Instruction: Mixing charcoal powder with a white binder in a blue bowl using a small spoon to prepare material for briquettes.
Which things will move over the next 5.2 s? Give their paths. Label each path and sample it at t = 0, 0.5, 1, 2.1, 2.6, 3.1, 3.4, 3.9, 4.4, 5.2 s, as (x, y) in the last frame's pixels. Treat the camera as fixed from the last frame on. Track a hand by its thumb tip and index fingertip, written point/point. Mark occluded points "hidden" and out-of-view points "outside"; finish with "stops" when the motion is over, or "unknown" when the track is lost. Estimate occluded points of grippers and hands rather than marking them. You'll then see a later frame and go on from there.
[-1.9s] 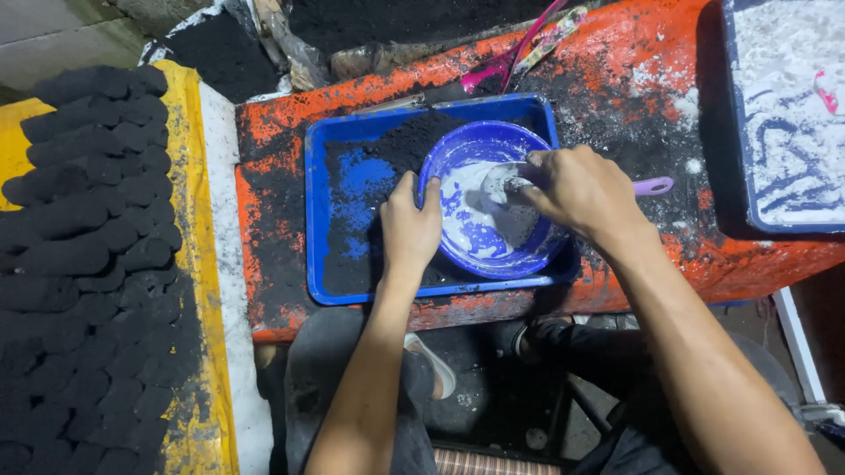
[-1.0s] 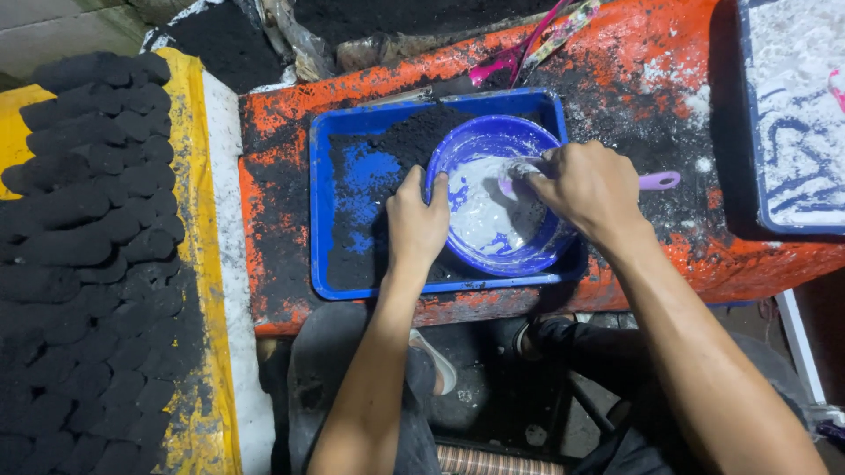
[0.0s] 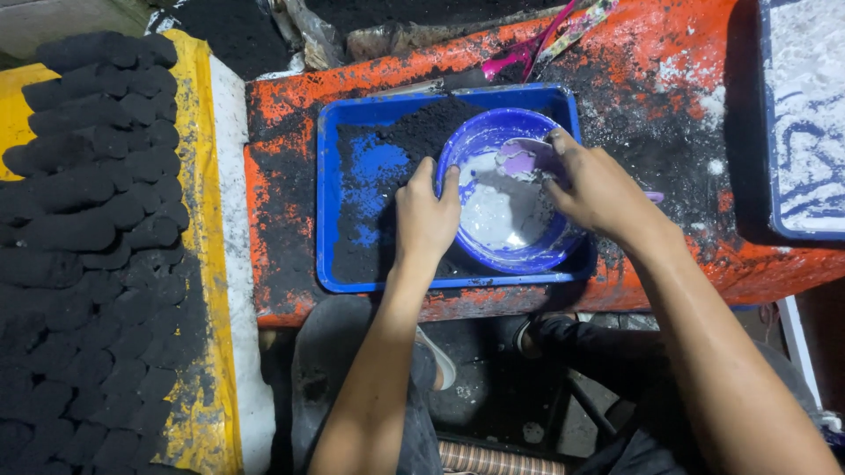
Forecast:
lilac plastic spoon: (560, 169) (561, 178) (560, 165) (595, 207) (581, 238) (571, 186) (579, 177) (564, 184) (584, 177) (576, 173)
left hand: (457, 173)/(438, 162) (459, 173)/(442, 165) (458, 173)/(447, 169) (442, 187)/(437, 178) (446, 177)/(432, 162) (442, 172)/(438, 184) (444, 170)/(440, 177) (449, 167)/(437, 156) stops
right hand: (545, 187)/(547, 146) (542, 197)/(538, 150) (548, 169)/(536, 155) (547, 224)/(559, 234) (535, 241)/(537, 238) (559, 188)/(562, 174) (552, 171)/(576, 171) (543, 186)/(553, 181) (577, 173)/(588, 181) (552, 175)/(577, 180)

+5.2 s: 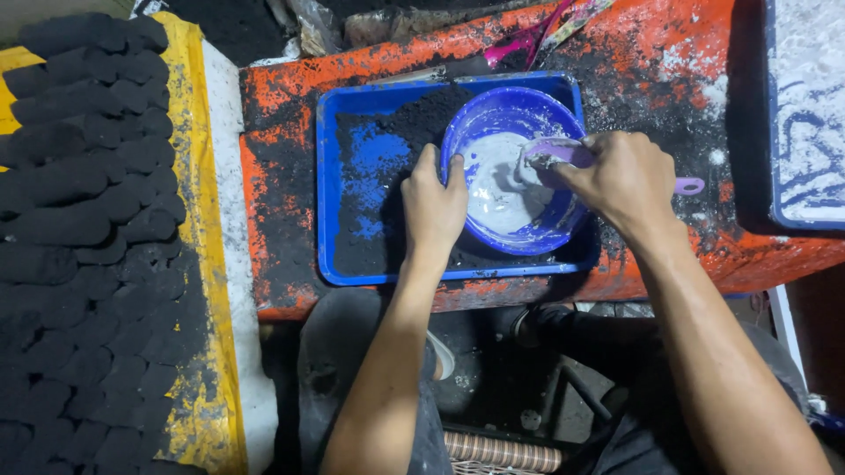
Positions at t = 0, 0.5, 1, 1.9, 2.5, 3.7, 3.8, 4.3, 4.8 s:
lilac plastic spoon: (584, 164) (583, 162) (576, 167) (538, 147) (607, 181) (576, 167) (581, 178) (579, 181) (593, 168)
left hand: (458, 158)/(441, 146) (460, 160)/(441, 147) (460, 159)/(441, 147) (457, 168)/(447, 152) (455, 182)/(446, 170) (451, 167)/(440, 154) (450, 166)/(442, 156) (455, 165)/(443, 153) (458, 166)/(441, 151)
right hand: (559, 166)/(584, 171) (554, 170)/(579, 177) (563, 186)/(568, 136) (521, 149)/(499, 139) (564, 201)/(567, 202) (556, 160)/(533, 157) (562, 175)/(539, 154) (559, 189)/(553, 175) (560, 180)/(562, 160)

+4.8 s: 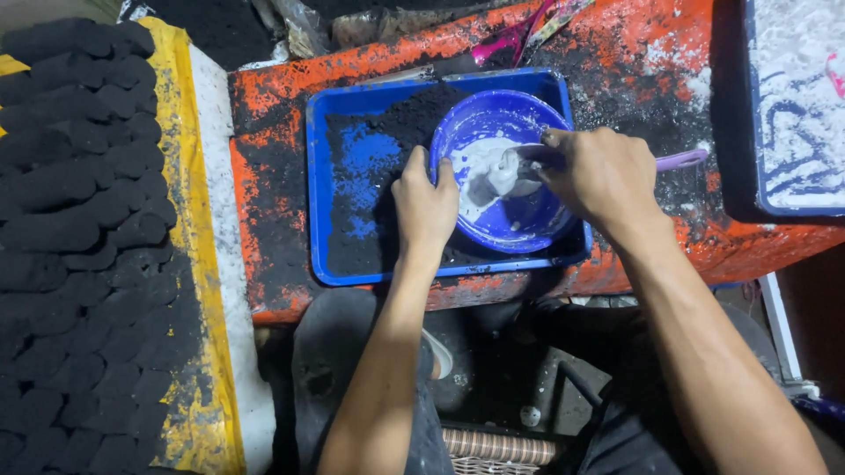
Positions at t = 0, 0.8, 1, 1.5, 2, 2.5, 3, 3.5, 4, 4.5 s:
lilac plastic spoon: (581, 161) (576, 148) (590, 157) (583, 196) (570, 176) (527, 155) (543, 169) (587, 205) (544, 173) (521, 181)
right hand: (549, 174)/(551, 154) (562, 166)/(557, 134) (583, 151)/(589, 130) (569, 169)/(574, 184) (554, 162)/(553, 167) (502, 160)/(502, 152) (538, 175)/(526, 147) (573, 182)/(579, 183) (520, 158)/(512, 138) (527, 207)/(519, 148)

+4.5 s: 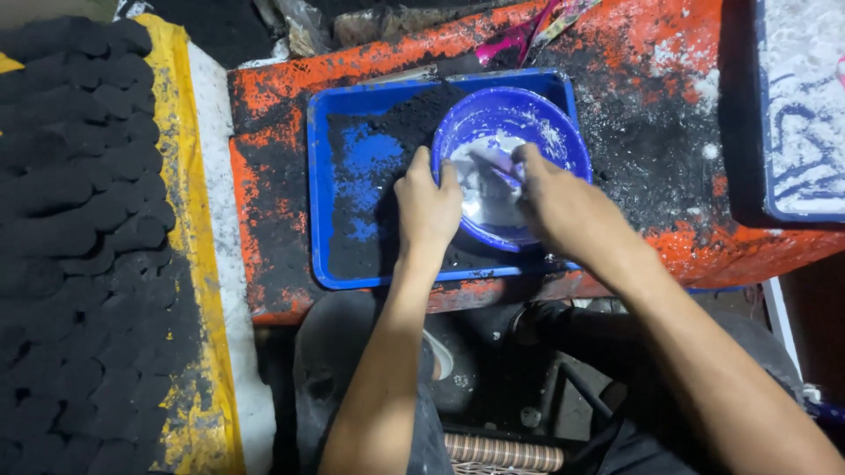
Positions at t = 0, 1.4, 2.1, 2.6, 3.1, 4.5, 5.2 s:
lilac plastic spoon: (528, 185) (537, 176) (556, 144) (602, 155) (563, 222) (604, 123) (583, 160)
left hand: (446, 162)/(442, 157) (443, 155)/(440, 165) (447, 163)/(443, 161) (451, 176)/(446, 166) (446, 173)/(439, 162) (444, 157)/(439, 177) (449, 160)/(440, 159)
right hand: (535, 211)/(526, 151) (520, 208)/(517, 192) (552, 147)/(520, 119) (557, 203)/(578, 195) (516, 237)/(520, 245) (618, 110)/(552, 90) (561, 170)/(571, 143)

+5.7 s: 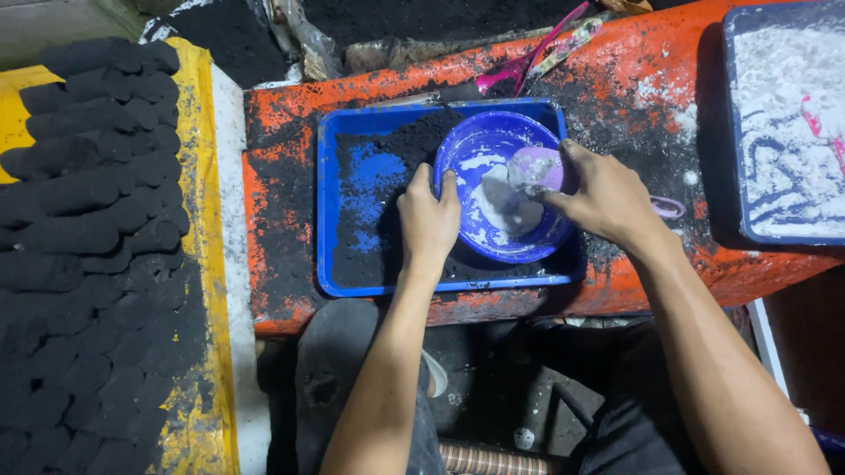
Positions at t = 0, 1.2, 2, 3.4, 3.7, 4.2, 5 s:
lilac plastic spoon: (581, 185) (576, 187) (528, 189) (570, 234) (566, 233) (591, 165) (555, 185)
left hand: (450, 174)/(444, 180) (452, 181)/(444, 175) (451, 197)/(439, 186) (451, 187)/(442, 175) (444, 184)/(436, 169) (442, 181)/(433, 172) (449, 188)/(428, 169)
right hand: (541, 197)/(561, 150) (530, 189)/(563, 150) (507, 193)/(476, 168) (545, 236)/(546, 240) (557, 247)/(538, 219) (571, 173)/(561, 133) (540, 173)/(535, 155)

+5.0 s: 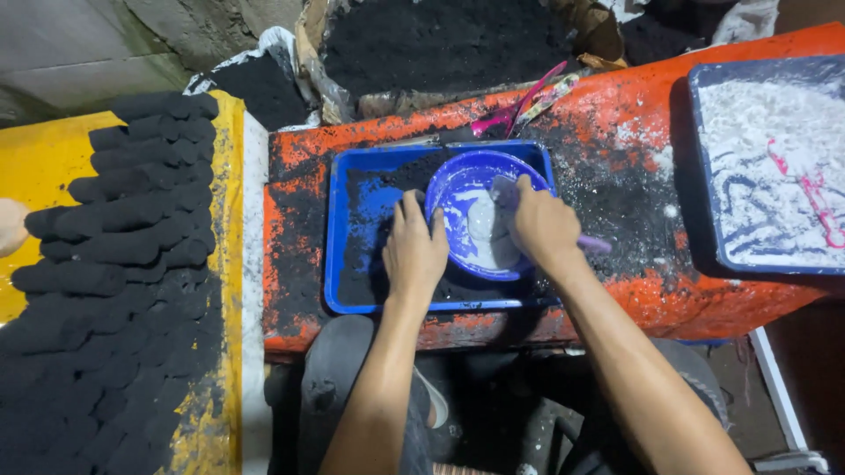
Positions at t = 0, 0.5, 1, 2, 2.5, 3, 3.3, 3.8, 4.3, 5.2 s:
round blue plastic bowl: (488, 215) (497, 234) (499, 230) (502, 231) (494, 220) (501, 231) stops
lilac plastic spoon: (539, 214) (576, 231) (552, 255) (575, 273) (541, 223) (587, 255) (570, 260) (547, 279) (545, 204) (535, 224)
left hand: (441, 214)/(423, 198) (443, 219)/(430, 208) (442, 220)/(432, 209) (445, 216)/(434, 206) (442, 216)/(431, 202) (445, 222)/(438, 212) (442, 219)/(435, 212) (442, 217)/(432, 203) (442, 217)/(430, 202) (577, 352)/(570, 355)
right hand: (524, 203)/(520, 188) (558, 218)/(551, 206) (529, 242)/(530, 230) (524, 264)/(532, 271) (526, 209)/(519, 201) (548, 249)/(550, 253) (528, 266)/(531, 279) (511, 267)/(512, 274) (529, 214)/(511, 201) (538, 242)/(543, 207)

